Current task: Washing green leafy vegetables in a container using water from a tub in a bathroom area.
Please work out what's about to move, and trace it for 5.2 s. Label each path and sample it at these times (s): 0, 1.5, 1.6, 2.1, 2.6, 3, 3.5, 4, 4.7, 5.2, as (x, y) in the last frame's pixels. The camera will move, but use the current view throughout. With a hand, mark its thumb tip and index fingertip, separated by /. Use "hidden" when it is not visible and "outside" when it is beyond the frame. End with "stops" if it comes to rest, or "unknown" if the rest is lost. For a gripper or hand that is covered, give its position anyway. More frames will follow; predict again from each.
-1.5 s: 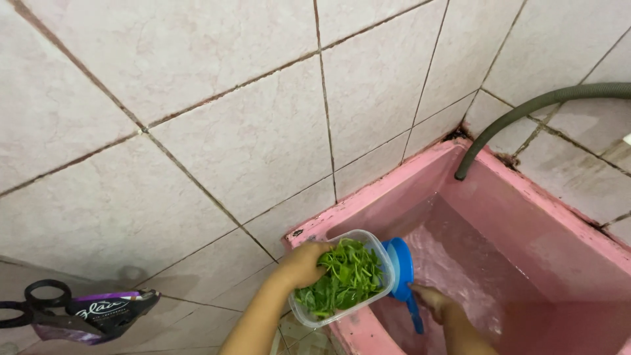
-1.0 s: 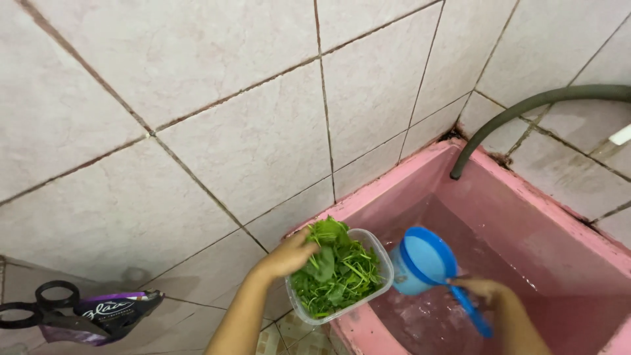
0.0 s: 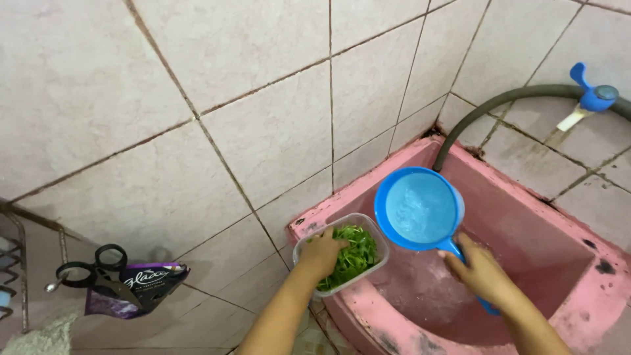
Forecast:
blue plastic water dipper: (420, 210) (357, 212) (357, 212) (363, 206) (337, 202) (346, 196) (441, 278) (431, 219) (346, 208) (343, 206)
left hand: (331, 256)/(349, 244) (331, 269)/(340, 243) (338, 274)/(340, 243) (330, 258)/(338, 242) (333, 255)/(331, 230) (333, 260)/(331, 247) (329, 252)/(329, 233) (338, 270)/(347, 250) (341, 242)/(333, 234) (331, 250)/(336, 247)
right hand: (441, 254)/(450, 252) (387, 258)/(400, 244) (387, 258)/(400, 244) (391, 256)/(405, 243) (373, 254)/(384, 239) (382, 252)/(394, 238) (447, 289)/(443, 282) (453, 270)/(451, 256) (383, 260)/(384, 244) (384, 263)/(378, 244)

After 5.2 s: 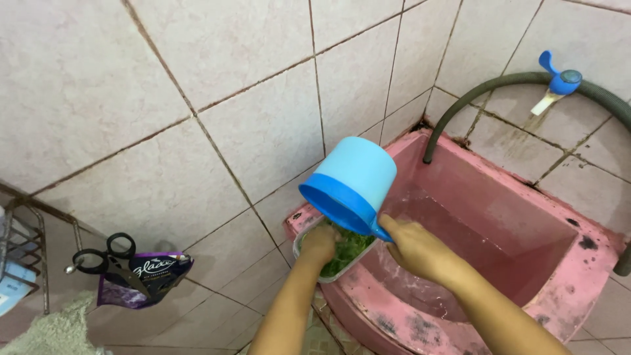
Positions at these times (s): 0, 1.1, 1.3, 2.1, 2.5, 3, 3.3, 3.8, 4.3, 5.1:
blue plastic water dipper: (349, 185) (397, 236) stops
green leafy vegetables: (345, 249) (341, 243) (338, 242) (337, 242) (341, 241) (338, 236) (350, 231) (338, 241) stops
left hand: (335, 243)/(339, 240) (331, 264)/(318, 238) (332, 267)/(316, 231) (338, 257)/(330, 241) (324, 243)/(326, 240) (321, 216)/(322, 217) (321, 215)/(321, 219) (316, 216)/(322, 219) (333, 245)/(328, 228) (322, 259)/(328, 243)
right hand: (388, 246)/(381, 228) (357, 221)/(356, 206) (337, 245)/(340, 218) (354, 246)/(338, 235) (356, 234)/(337, 225) (335, 265)/(323, 244) (328, 262)/(318, 249) (343, 220)/(331, 214) (350, 235)/(340, 218) (360, 230)/(346, 202)

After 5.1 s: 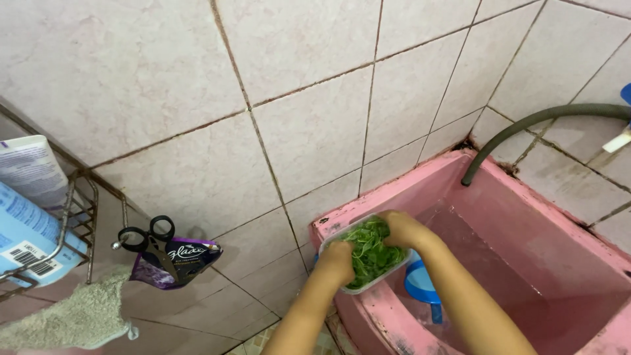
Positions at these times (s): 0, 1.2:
left hand: (345, 267)/(353, 253) (356, 258)/(362, 248)
right hand: (387, 245)/(377, 215) (386, 259)/(374, 251)

